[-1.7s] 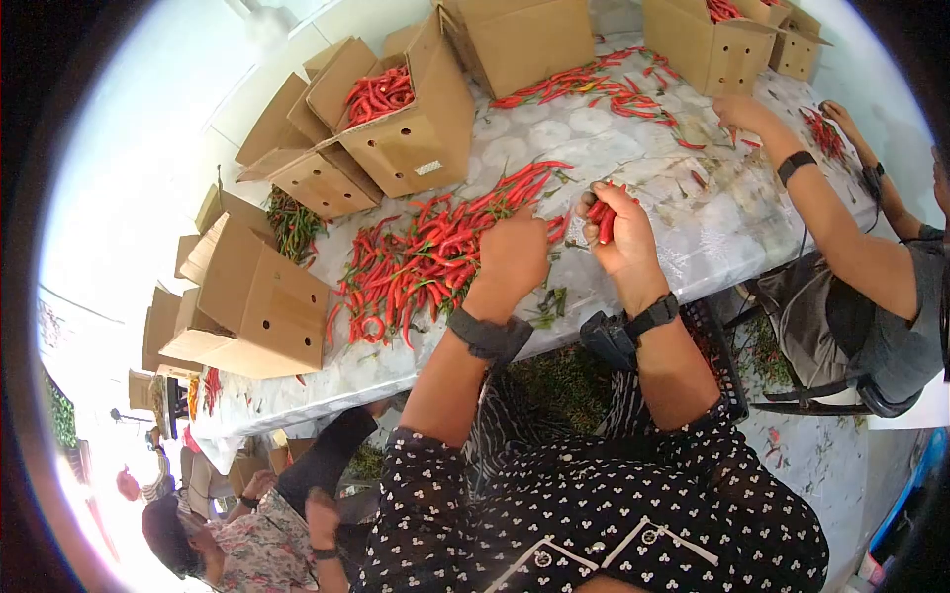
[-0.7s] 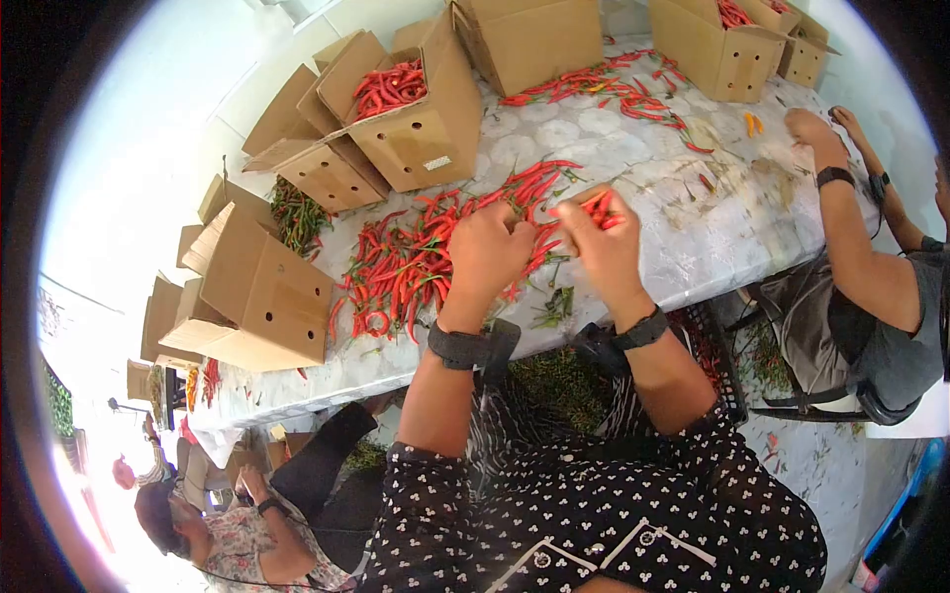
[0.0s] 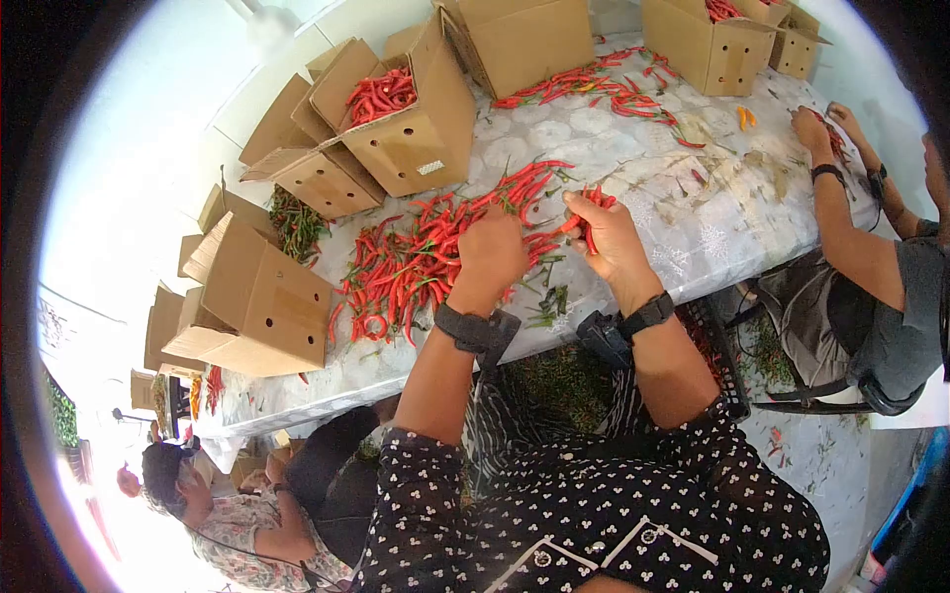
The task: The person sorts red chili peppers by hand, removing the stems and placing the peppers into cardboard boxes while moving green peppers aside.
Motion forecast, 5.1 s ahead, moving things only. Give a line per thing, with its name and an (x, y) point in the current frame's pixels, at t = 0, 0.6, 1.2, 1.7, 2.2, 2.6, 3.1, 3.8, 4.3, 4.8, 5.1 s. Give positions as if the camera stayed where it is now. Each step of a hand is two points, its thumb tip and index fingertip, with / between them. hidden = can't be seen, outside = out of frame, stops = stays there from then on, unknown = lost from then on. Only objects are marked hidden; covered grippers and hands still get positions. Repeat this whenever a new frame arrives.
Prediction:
bunch of red chili peppers: (591, 216) (573, 221) (598, 218) (578, 221) (584, 226) (577, 226) (577, 226) (545, 249) (533, 250) (670, 270) (695, 301)
left hand: (517, 244)/(509, 239) (540, 231)/(533, 210) (546, 244)/(531, 237) (545, 232)/(542, 234) (530, 271)/(517, 262) (518, 238)/(511, 237) (532, 281)/(536, 269) (508, 240)/(505, 233) (497, 245)/(501, 252) (466, 293)/(466, 302) (462, 298)/(459, 304)
right hand: (570, 192)/(574, 203) (554, 202)/(553, 208) (593, 181)/(592, 193) (560, 201)/(559, 206) (571, 194)/(571, 204) (557, 207)/(560, 213) (560, 207)/(556, 211) (524, 250)/(526, 250) (520, 266)/(514, 256) (653, 258)/(651, 258) (689, 283)/(684, 281)

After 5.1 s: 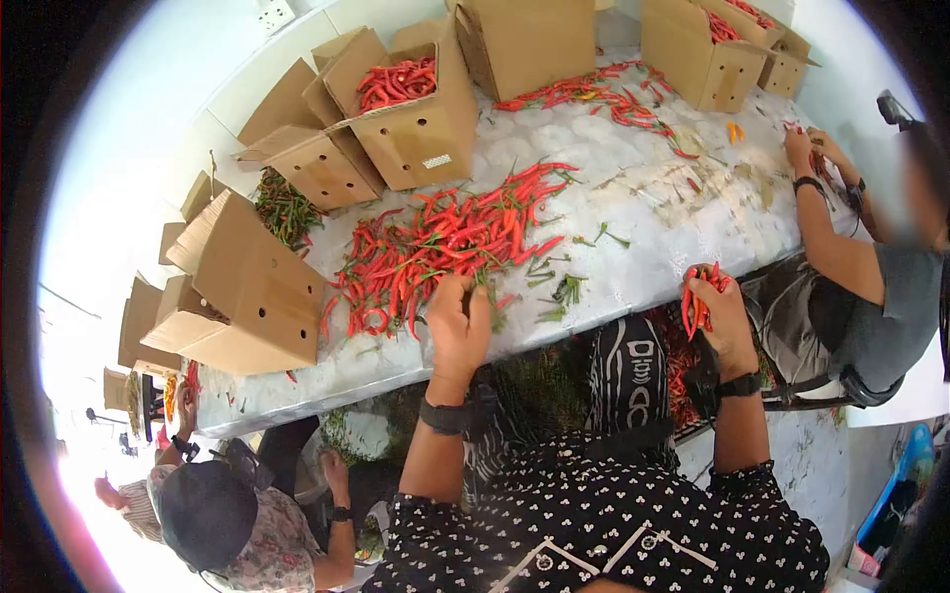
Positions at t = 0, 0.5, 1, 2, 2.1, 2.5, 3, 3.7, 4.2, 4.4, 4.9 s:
bunch of red chili peppers: (698, 296) (469, 37) hidden hidden hidden hidden hidden hidden hidden hidden hidden
red chili pepper: hidden hidden hidden (563, 177) (562, 170) (563, 173) (549, 176) (534, 184) (671, 268) hidden hidden
left hand: (477, 290)/(473, 295) (481, 298)/(476, 292) (483, 298)/(479, 289) (544, 181)/(538, 174) (548, 183)/(541, 174) (547, 195)/(536, 183) (532, 189)/(522, 188) (536, 187)/(530, 181) (617, 211)/(619, 198) (551, 218)/(564, 206) (536, 199)/(533, 184)
right hand: (692, 280)/(687, 278) (444, 18)/(455, 33) (475, 24)/(473, 29) (607, 162)/(603, 164) (604, 161)/(598, 163) (563, 177)/(557, 179) (556, 175)/(551, 179) (554, 178)/(546, 185) (588, 164)/(567, 182) (609, 165)/(592, 175) (565, 177)/(557, 180)

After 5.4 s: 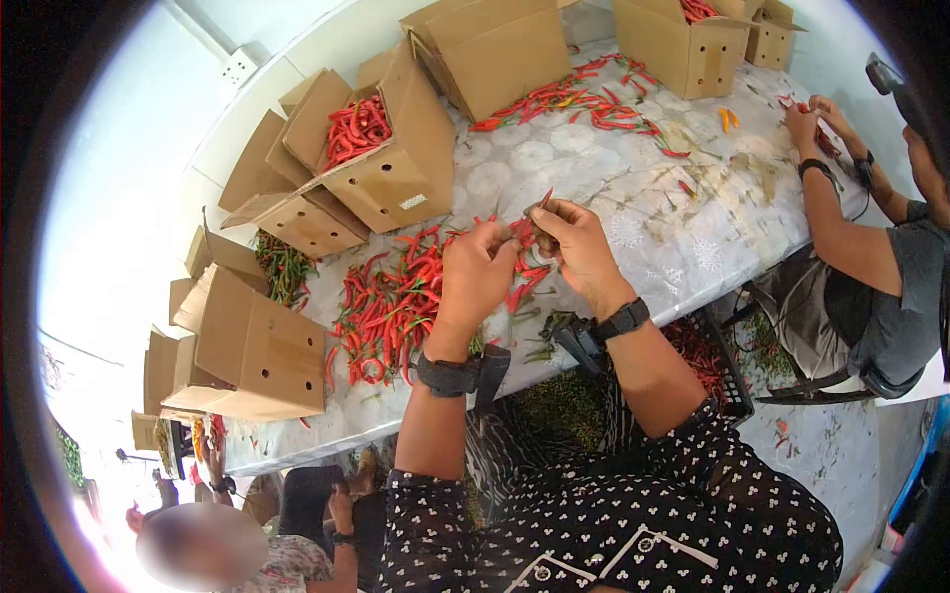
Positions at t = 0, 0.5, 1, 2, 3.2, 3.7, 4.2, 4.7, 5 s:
bunch of red chili peppers: (531, 216) (545, 213) (613, 210) (562, 201) (601, 220) (560, 205) (560, 209) (598, 213) (598, 217)
left hand: (512, 247)/(510, 245) (517, 236)/(523, 238) (552, 214)/(544, 201) (531, 228)/(532, 232) (534, 260)/(531, 251) (532, 232)/(533, 231) (549, 244)/(547, 243) (558, 227)/(553, 215) (543, 252)/(532, 244)
right hand: (537, 210)/(532, 220) (559, 202)/(546, 205) (617, 190)/(609, 194) (568, 193)/(568, 199) (602, 189)/(597, 198) (544, 210)/(543, 209) (557, 199)/(549, 214) (599, 192)/(588, 192) (595, 187)/(590, 196)

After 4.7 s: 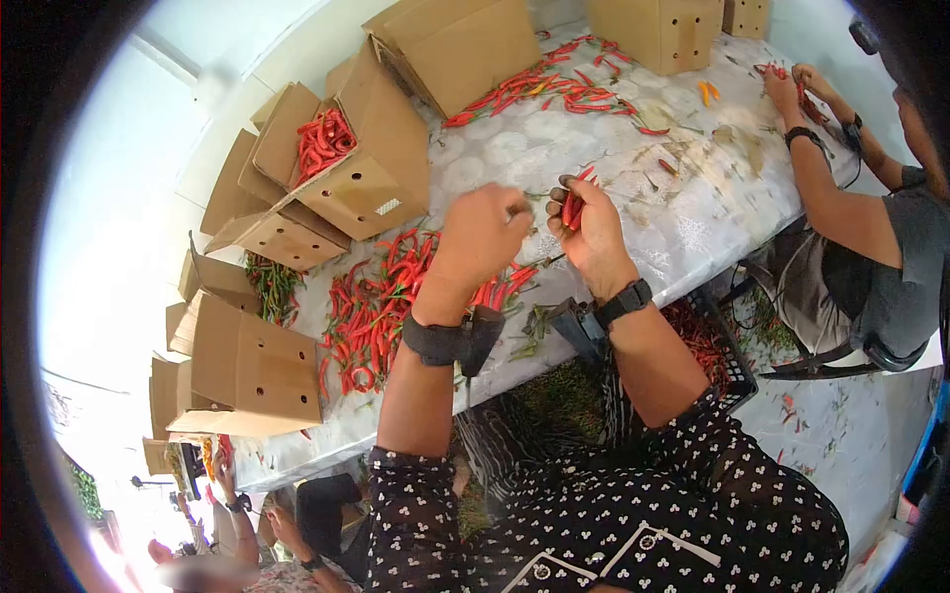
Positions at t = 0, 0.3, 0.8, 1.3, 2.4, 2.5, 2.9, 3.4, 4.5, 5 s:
bunch of red chili peppers: (573, 202) (572, 205) (532, 209) (532, 201) (546, 209) (530, 217) (514, 225) (509, 213) (521, 212) (514, 218)
left hand: (529, 221)/(524, 208) (520, 247)/(508, 239) (502, 204)/(504, 209) (506, 238)/(502, 253) (502, 253)/(495, 251) (484, 229)/(487, 232) (484, 222)/(488, 226) (484, 233)/(484, 240) (480, 232)/(485, 238) (488, 232)/(490, 236)
right hand: (572, 179)/(561, 180) (567, 175)/(562, 185) (510, 219)/(515, 221) (508, 215)/(509, 213) (523, 202)/(529, 210) (504, 218)/(512, 225) (491, 240)/(500, 242) (491, 208)/(494, 212) (503, 204)/(505, 212) (496, 212)/(493, 222)

